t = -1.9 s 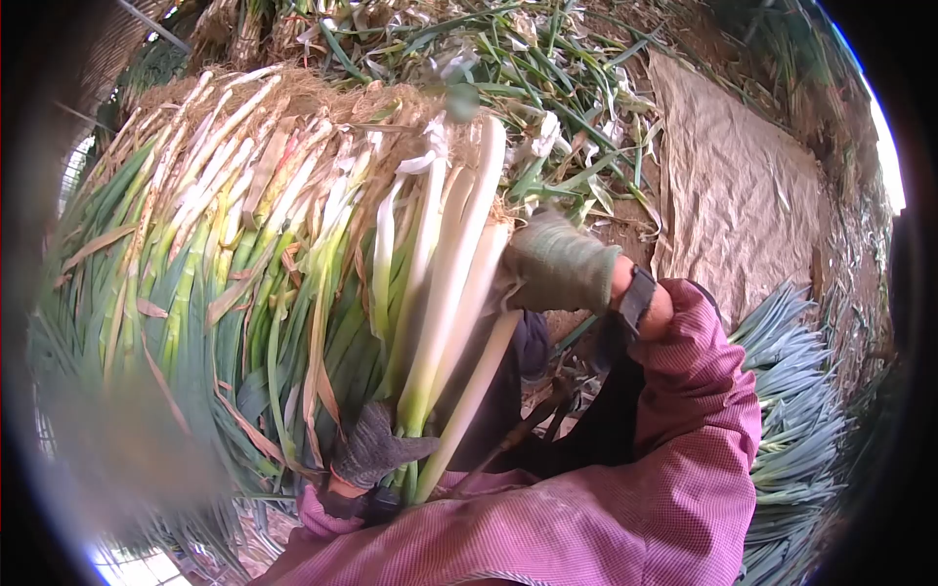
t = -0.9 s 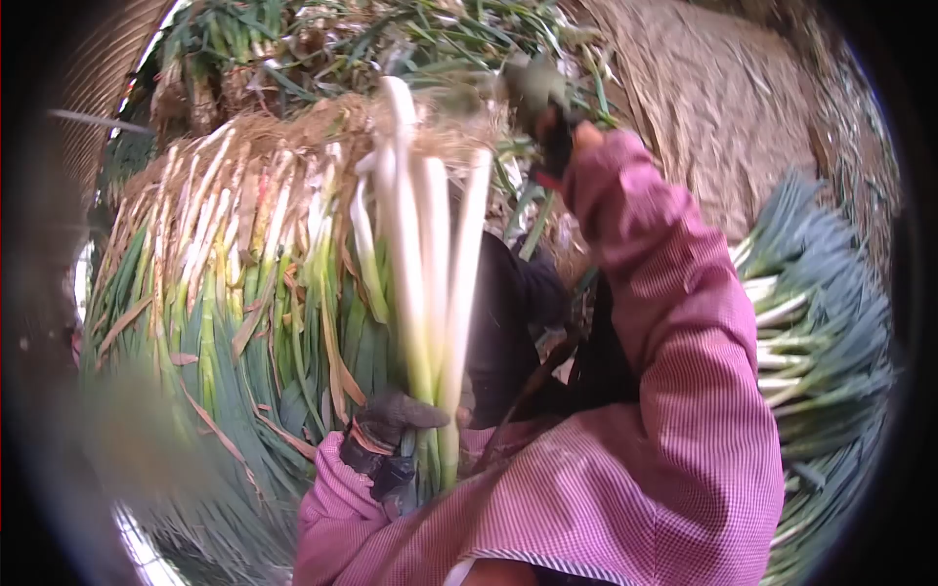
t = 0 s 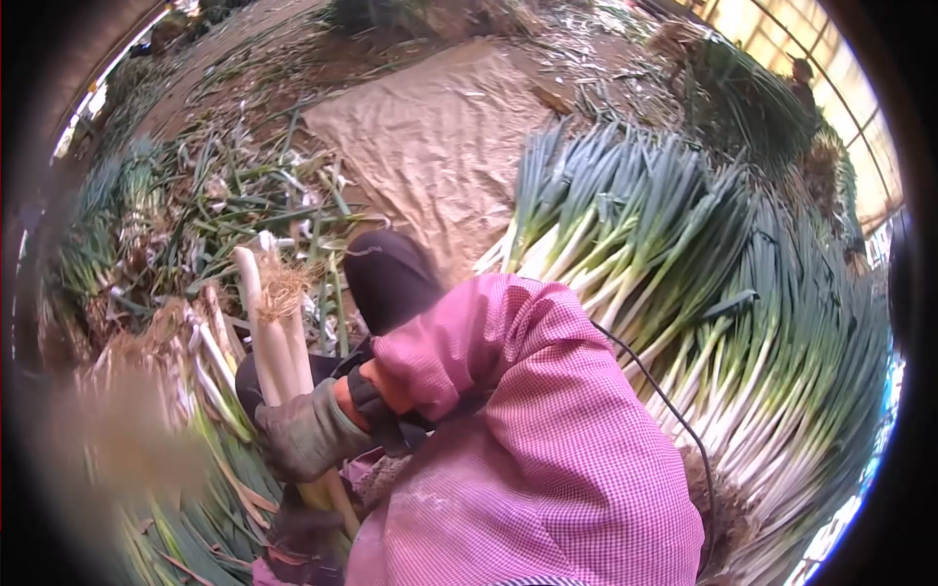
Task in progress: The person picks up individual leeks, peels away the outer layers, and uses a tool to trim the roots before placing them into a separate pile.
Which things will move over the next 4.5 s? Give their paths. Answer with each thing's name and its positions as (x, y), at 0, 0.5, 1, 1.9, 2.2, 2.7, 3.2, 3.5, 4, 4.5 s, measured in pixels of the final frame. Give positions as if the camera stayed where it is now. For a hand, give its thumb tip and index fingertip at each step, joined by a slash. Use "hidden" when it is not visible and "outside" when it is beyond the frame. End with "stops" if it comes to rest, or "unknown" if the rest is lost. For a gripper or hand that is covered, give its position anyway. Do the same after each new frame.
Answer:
bunch of peeled leeks: (311, 461) (692, 235) (694, 307) hidden hidden hidden (688, 292) (703, 283) (675, 262) (678, 285)
long leek: hidden hidden hidden (333, 471) (320, 533) (341, 407) (657, 316) (637, 282) stops
left hand: (339, 517)/(339, 479) (182, 422)/(176, 420) (263, 465)/(247, 461) (342, 508)/(340, 497) (333, 562)/(335, 559) (340, 463)/(329, 441) (360, 306)/(357, 289) (474, 254)/(477, 245) (456, 272)/(449, 258) (298, 369)/(294, 366)
right hand: (312, 463)/(295, 456) (689, 248)/(711, 243) (666, 320)/(683, 323) (238, 303)/(234, 275) (329, 183)/(332, 177) (357, 351)/(343, 338) (648, 312)/(651, 328) (701, 267)/(729, 262) (679, 232)/(699, 228) (669, 277)/(688, 264)

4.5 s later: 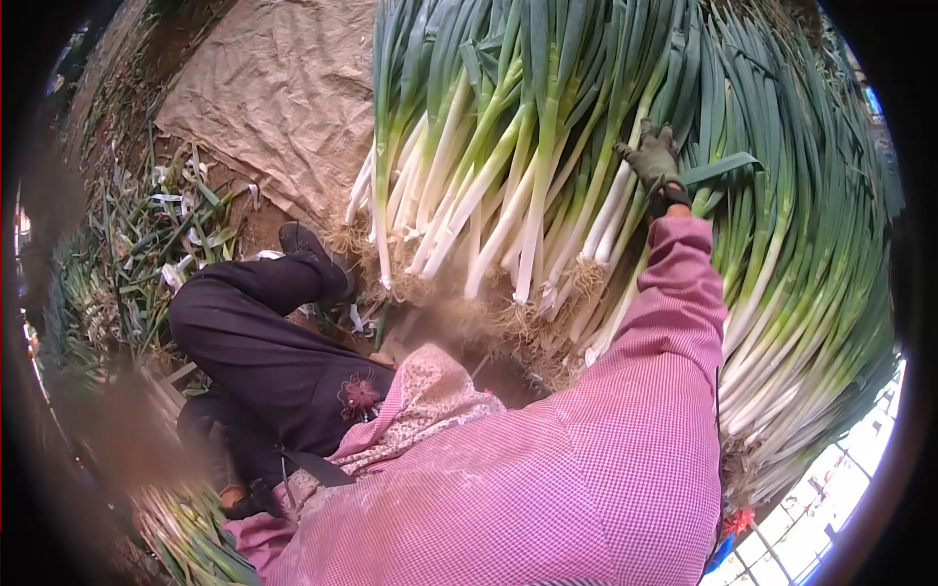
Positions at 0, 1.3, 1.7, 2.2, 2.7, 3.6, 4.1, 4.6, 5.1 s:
metal nozzle tool with hose: hidden (182, 449) (239, 476) (226, 476) (234, 486) (268, 489) (262, 502) (261, 492) (256, 495)
handful of unpeeled leeks: hidden hidden hidden (213, 578) (216, 535) (249, 509) hidden hidden hidden
left hand: (211, 424)/(209, 421) (196, 515)/(186, 506) (277, 540)/(276, 539) (204, 564)/(200, 577) (207, 524)/(210, 530) (262, 508)/(251, 508) (230, 500)/(232, 503) stops
right hand: (617, 145)/(647, 119) (188, 451)/(189, 437) (199, 510)/(206, 510) (245, 530)/(240, 523) (248, 534)/(243, 530) (279, 539)/(273, 528) (269, 547)/(263, 537) (271, 544)/(276, 531) (273, 546)/(270, 540)

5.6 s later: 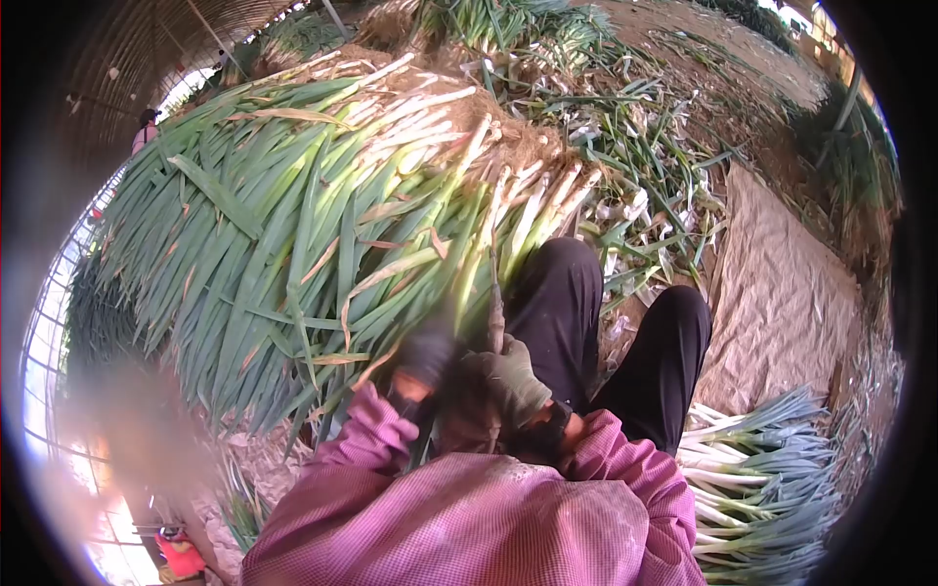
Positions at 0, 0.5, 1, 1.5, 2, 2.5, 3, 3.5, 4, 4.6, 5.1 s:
metal nozzle tool with hose: (495, 322) (476, 329) (460, 311) (477, 296) (481, 295) (507, 312) (494, 310) (511, 287) (497, 293) (491, 289) (481, 290)
long leek: (460, 311) (444, 321) (441, 333) (441, 335) (442, 349) (491, 298) (540, 253) stops
long leek: hidden hidden hidden hidden hidden hidden hidden (466, 268) (452, 291) (449, 331) (440, 337)
left hand: (461, 332)/(454, 295) (448, 325)/(456, 314) (433, 374)/(431, 360) (438, 380)/(429, 366) (430, 393)/(424, 376) (476, 320)/(475, 311) (459, 267)/(456, 255) (479, 273)/(470, 260) (447, 325)/(447, 312) (439, 350)/(443, 345) (431, 342)/(437, 339)
right hand: (465, 351)/(469, 341) (454, 369)/(457, 354) (436, 336)/(444, 323) (446, 323)/(454, 316) (452, 324)/(459, 317) (467, 340)/(477, 330) (457, 341)/(466, 331) (475, 312)/(481, 307) (468, 325)/(471, 316) (468, 319)/(469, 311) (458, 314)/(461, 306)

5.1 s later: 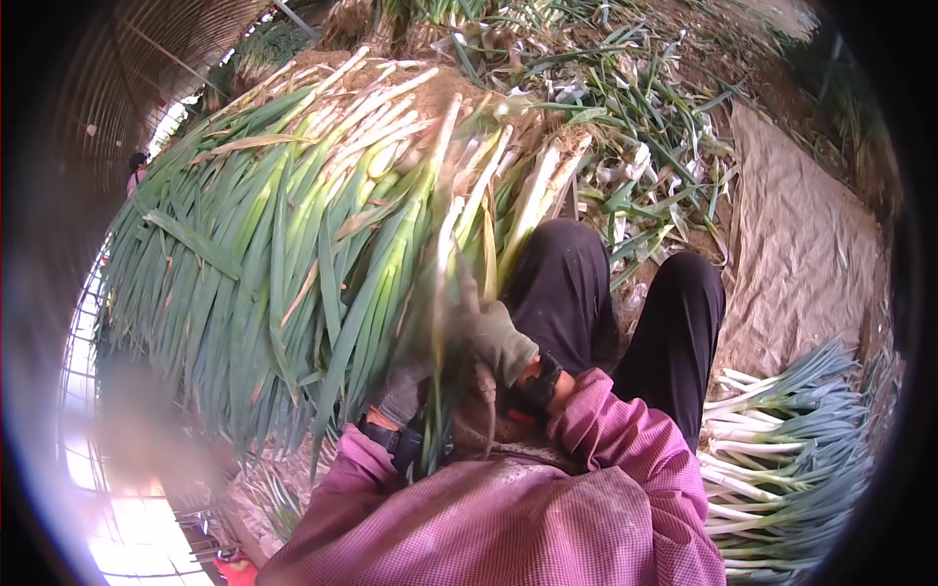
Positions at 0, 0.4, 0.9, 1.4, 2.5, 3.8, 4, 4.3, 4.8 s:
metal nozzle tool with hose: (469, 293) (485, 294) (476, 302) (497, 315) (491, 309) (458, 325) (471, 319) (468, 311) (457, 326)
long leek: (438, 344) (449, 337) (446, 337) (488, 266) (478, 244) (487, 286) stops
left hand: (426, 355)/(435, 347) (438, 368)/(444, 359) (439, 361)/(448, 351) (482, 235)/(479, 226) (476, 260)/(465, 247) (446, 267)/(435, 254) (446, 265)/(438, 255) (443, 265)/(433, 255) (434, 262)/(426, 247)
right hand: (447, 324)/(451, 313) (451, 332)/(457, 320) (452, 331)/(455, 321) (467, 354)/(475, 333) (458, 344)/(470, 334) (436, 366)/(441, 351) (443, 357)/(454, 344) (444, 350)/(449, 336) (440, 371)/(445, 360)

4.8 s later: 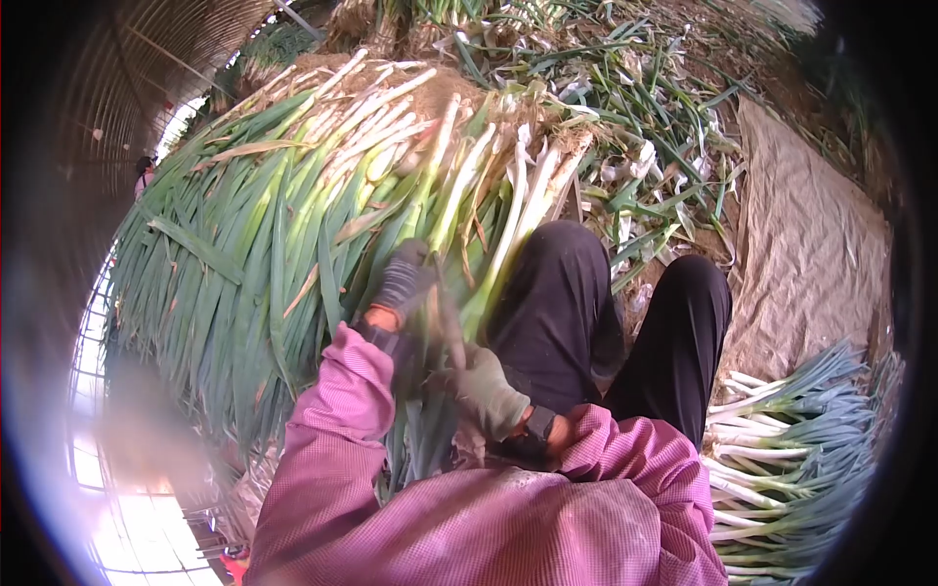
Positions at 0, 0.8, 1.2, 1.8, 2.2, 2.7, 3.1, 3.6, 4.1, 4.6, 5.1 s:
metal nozzle tool with hose: (451, 331) (472, 282) (460, 289) (453, 299) (441, 329) (457, 298) (497, 273) (453, 303) (456, 308) (436, 330) (449, 312)
long leek: (432, 267) (424, 315) (414, 357) (405, 368) (406, 381) (425, 384) (463, 356) (478, 310) stops
thick leek: (415, 212) (415, 212) (415, 212) (415, 212) (415, 212) (415, 212) (415, 212) (410, 219) (426, 246) (420, 246) (413, 305)
left hand: (432, 265)/(424, 251) (438, 345)/(428, 307) (423, 392)/(414, 348) (413, 402)/(424, 383) (412, 406)/(426, 390) (432, 431)/(433, 404) (464, 332)/(461, 305) (409, 230)/(394, 215) (432, 269)/(421, 249) (418, 269)/(407, 235) (416, 351)/(407, 317)
right hand: (433, 376)/(439, 364) (443, 319)/(447, 305) (434, 328)/(437, 320) (429, 338)/(432, 331) (425, 367)/(426, 355) (437, 343)/(440, 330) (466, 317)/(473, 301) (433, 351)/(432, 336) (428, 352)/(433, 338) (422, 377)/(423, 358) (424, 355)/(429, 340)

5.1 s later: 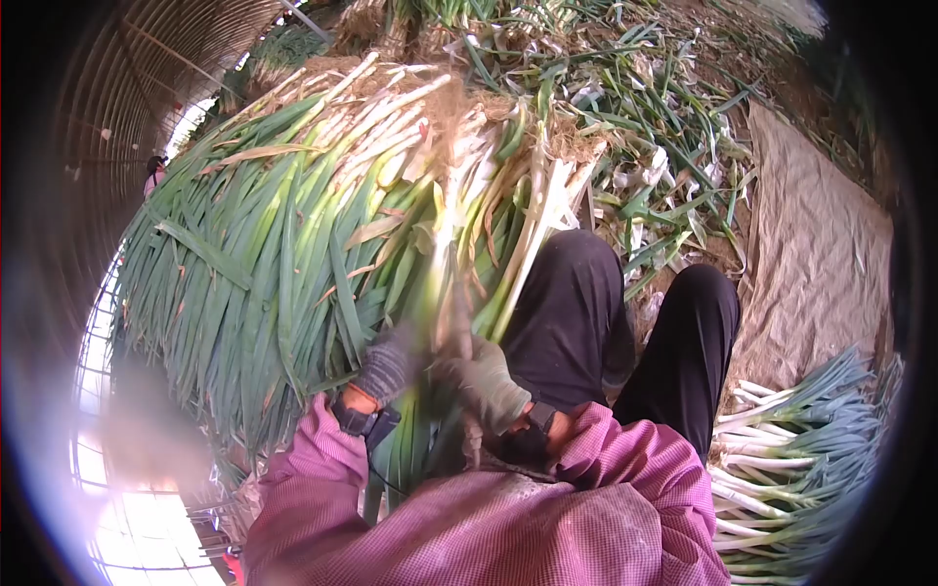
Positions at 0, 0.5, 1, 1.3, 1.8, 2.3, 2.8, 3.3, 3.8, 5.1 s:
metal nozzle tool with hose: (462, 322) (467, 309) (467, 320) (469, 318) (450, 326) (449, 322) (510, 286) (459, 320) (456, 320) (446, 345)
thick leek: (425, 315) (427, 374) (433, 365) (423, 375) (393, 388) (397, 404) (450, 288) (433, 311) stops
handful of unpeeled leeks: hidden hidden hidden hidden hidden hidden (302, 189) (301, 177) (339, 249) (394, 326)
left hand: (427, 360)/(418, 325) (439, 408)/(431, 376) (443, 414)/(432, 388) (427, 415)/(418, 388) (387, 385)/(410, 390) (394, 414)/(413, 417) (450, 309)/(443, 298) (331, 192)/(312, 161) (368, 245)/(347, 232) (426, 341)/(413, 325)
right hand: (435, 366)/(441, 350) (440, 352)/(446, 339) (444, 362)/(450, 349) (447, 358)/(447, 342) (433, 372)/(436, 360) (435, 367)/(435, 354) (468, 322)/(480, 314) (438, 367)/(446, 357) (437, 360)/(442, 350) (423, 388)/(434, 368)

